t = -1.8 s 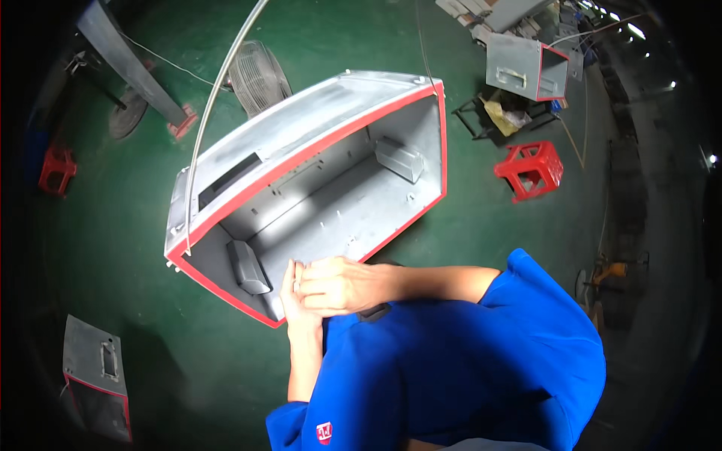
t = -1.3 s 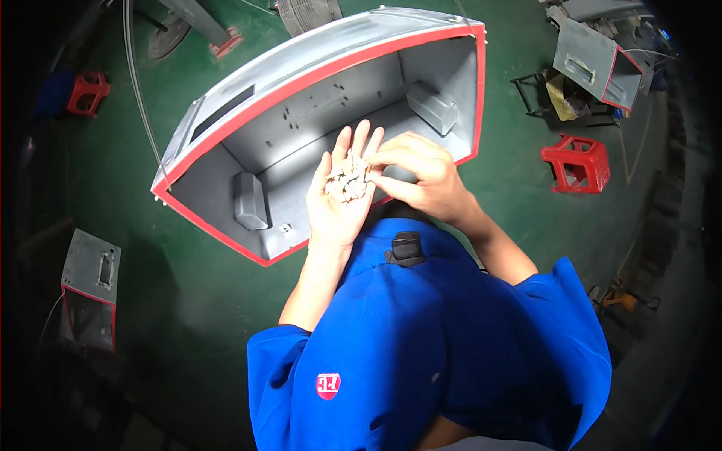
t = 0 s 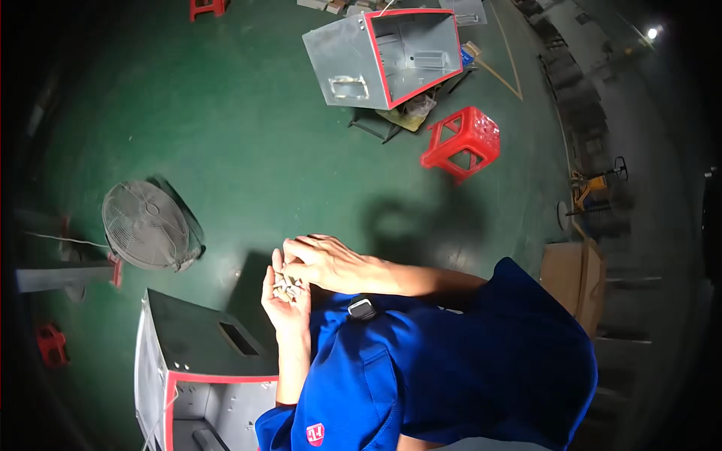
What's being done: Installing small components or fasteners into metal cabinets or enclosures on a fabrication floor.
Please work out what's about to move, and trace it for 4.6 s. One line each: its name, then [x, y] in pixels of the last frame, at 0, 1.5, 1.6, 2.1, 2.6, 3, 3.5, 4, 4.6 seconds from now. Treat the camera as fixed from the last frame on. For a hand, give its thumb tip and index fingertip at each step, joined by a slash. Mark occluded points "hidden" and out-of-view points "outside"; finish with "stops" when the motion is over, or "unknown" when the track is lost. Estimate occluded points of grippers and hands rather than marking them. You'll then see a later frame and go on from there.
handful of small white plugs: [287, 289] [319, 134] [319, 124] [297, 132] [279, 158] [249, 175] [145, 300] [145, 328] [156, 341]
gray metal cabinet with red rim: [384, 56] [384, 56] [384, 56] [384, 56] [383, 50] [382, 55] [369, 98] [355, 103] [336, 115]
left hand: [265, 268]/[274, 249] [310, 115]/[313, 124] [311, 105]/[311, 118] [290, 110]/[289, 125] [263, 136]/[267, 147] [234, 150]/[237, 166] [129, 278]/[137, 294] [128, 312]/[135, 326] [137, 324]/[145, 339]
right hand: [296, 273]/[293, 266] [334, 104]/[339, 97] [334, 97]/[340, 91] [339, 96]/[340, 89] [339, 105]/[338, 102] [328, 116]/[328, 113] [334, 123]/[336, 121] [316, 134]/[319, 131] [285, 165]/[282, 162]

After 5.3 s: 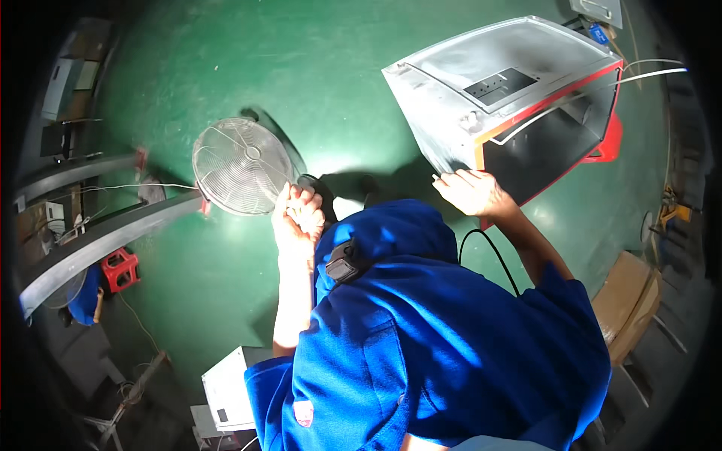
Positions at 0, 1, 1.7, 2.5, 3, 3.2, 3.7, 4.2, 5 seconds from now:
handful of small white plugs: [301, 214] [248, 206] [261, 240] [311, 307] [315, 323] [325, 326] [413, 345] [533, 287] [583, 215]
gray metal cabinet with red rim: [505, 113] [317, 139] [370, 190] [447, 172] [445, 147] [451, 179] [444, 176] stops
left hand: [285, 184]/[292, 196] [228, 190]/[241, 161] [246, 224]/[262, 202] [296, 303]/[296, 285] [300, 318]/[300, 300] [311, 322]/[313, 303] [412, 323]/[420, 330] [534, 262]/[542, 273] [586, 187]/[588, 204]
right hand: [449, 188]/[441, 181] [253, 198]/[244, 193] [352, 223]/[348, 218] [356, 223]/[358, 219] [365, 204]/[363, 198] [359, 257]/[356, 250] [424, 360]/[428, 352] [544, 296]/[548, 283] [600, 214]/[600, 209]

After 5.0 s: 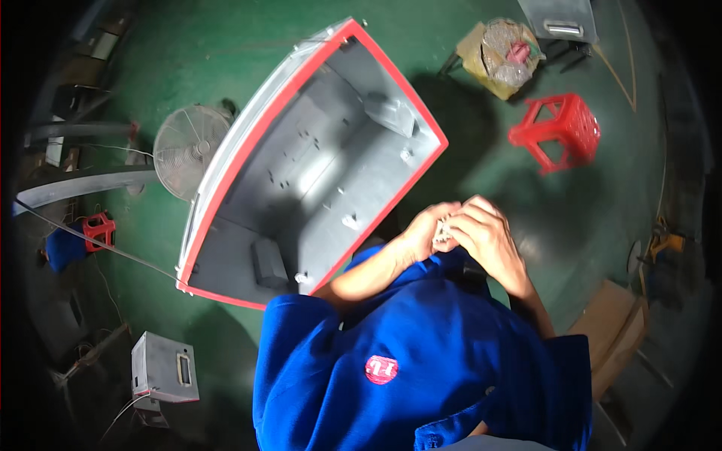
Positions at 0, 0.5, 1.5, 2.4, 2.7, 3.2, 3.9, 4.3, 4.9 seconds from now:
handful of small white plugs: [443, 233] [461, 177] [501, 56] [516, 24] [503, 19] outside [522, 11] [537, 18] [551, 45]
gray metal cabinet with red rim: [558, 19] [558, 19] [558, 19] [542, 0] outside outside outside outside outside
left hand: [454, 200]/[452, 220] [465, 151]/[468, 167] [497, 41]/[505, 48] [516, 16]/[523, 22] [504, 12]/[511, 18] outside [527, 4]/[531, 11] [546, 10]/[549, 24] [551, 22]/[560, 44]
right hand: [456, 230]/[456, 224] [483, 172]/[479, 164] [511, 34]/[511, 34] [561, 20]/[564, 17] [561, 20]/[563, 19] [551, 15]/[556, 17] [563, 16]/[568, 23] [556, 15]/[557, 15] [581, 36]/[580, 37]

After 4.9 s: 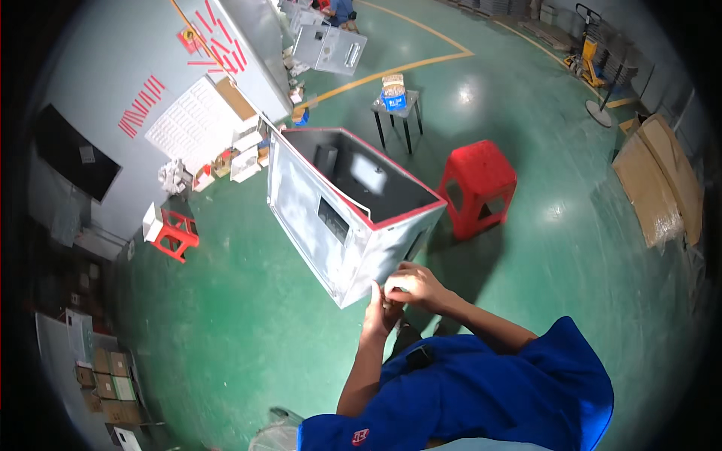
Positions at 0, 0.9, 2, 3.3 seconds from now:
handful of small white plugs: [389, 304] [368, 317] [362, 322] [397, 337]
gray metal cabinet with red rim: [350, 209] [344, 228] [345, 229] [336, 238]
left hand: [370, 282]/[392, 287] [363, 299]/[370, 304] [361, 303]/[367, 310] [407, 320]/[410, 331]
right hand: [391, 294]/[392, 290] [393, 252]/[395, 247] [395, 279]/[400, 281] [400, 279]/[409, 273]

